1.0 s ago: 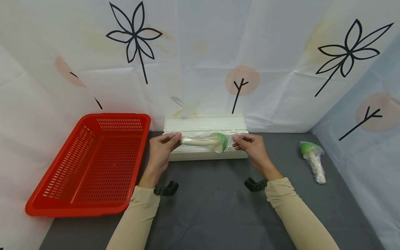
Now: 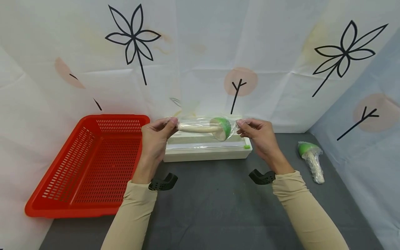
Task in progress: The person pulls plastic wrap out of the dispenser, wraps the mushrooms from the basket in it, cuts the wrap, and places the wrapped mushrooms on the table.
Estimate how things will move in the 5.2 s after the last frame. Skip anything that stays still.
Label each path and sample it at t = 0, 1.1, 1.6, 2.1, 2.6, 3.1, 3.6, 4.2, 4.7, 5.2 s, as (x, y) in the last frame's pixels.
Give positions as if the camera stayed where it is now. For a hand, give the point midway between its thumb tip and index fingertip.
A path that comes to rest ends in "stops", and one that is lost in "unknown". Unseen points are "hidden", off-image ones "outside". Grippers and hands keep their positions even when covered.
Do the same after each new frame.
green-capped mushroom in plastic wrap: (207, 128) (211, 142) (212, 179) (212, 192) (209, 186) (208, 179) (208, 170) (208, 167) stops
left hand: (175, 119) (176, 133) (182, 170) (188, 186) (179, 177) (188, 177) (189, 174) (185, 168) (190, 168) (190, 168)
right hand: (237, 124) (246, 135) (237, 174) (232, 189) (225, 187) (222, 175) (223, 166) (226, 159) (222, 160) (221, 162)

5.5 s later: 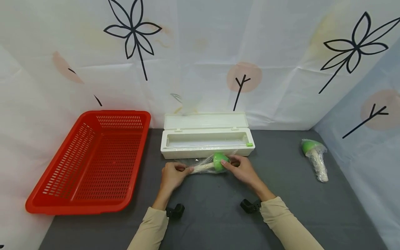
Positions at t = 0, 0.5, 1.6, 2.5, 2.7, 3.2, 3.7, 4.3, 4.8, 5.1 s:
small green sliding cutter: (249, 144) (249, 144) (244, 145) (238, 145) (234, 145) (233, 146) (233, 146) (233, 145) (233, 145) (223, 145)
left hand: (189, 168) (171, 143) (171, 143) (170, 144) (170, 144) (170, 144) (191, 138) (232, 146) (232, 146) (223, 146)
right hand: (224, 159) (242, 142) (239, 144) (239, 147) stops

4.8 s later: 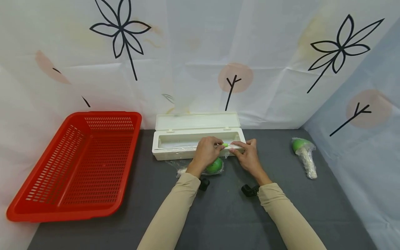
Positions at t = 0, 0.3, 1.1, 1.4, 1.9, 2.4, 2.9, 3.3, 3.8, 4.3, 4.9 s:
small green sliding cutter: (225, 145) (216, 145) (199, 146) (184, 147) (178, 147) (178, 147) (171, 148) (155, 150) stops
left hand: (225, 146) (215, 146) (197, 147) (181, 148) (167, 142) (166, 143) (162, 143) (155, 143) (163, 159) (180, 166) (199, 170)
right hand: (230, 148) (230, 147) (231, 147) (231, 148) (231, 147) (230, 147) (231, 148) (231, 147) (238, 149) (211, 165) (215, 168)

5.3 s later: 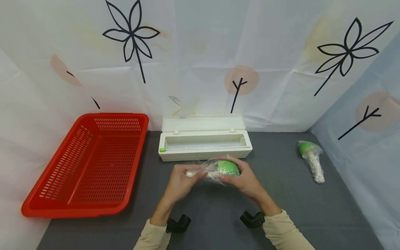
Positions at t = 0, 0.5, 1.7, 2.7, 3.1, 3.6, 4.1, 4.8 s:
green-capped mushroom in plastic wrap: (214, 171) (212, 176) (214, 169) (213, 172) (212, 171) (211, 165) (217, 160) (230, 166)
left hand: (207, 171) (210, 174) (209, 170) (208, 175) (204, 173) (201, 167) (214, 171) (189, 168)
right hand: (218, 166) (217, 167) (217, 166) (216, 171) (220, 170) (225, 165) (226, 158) (237, 157)

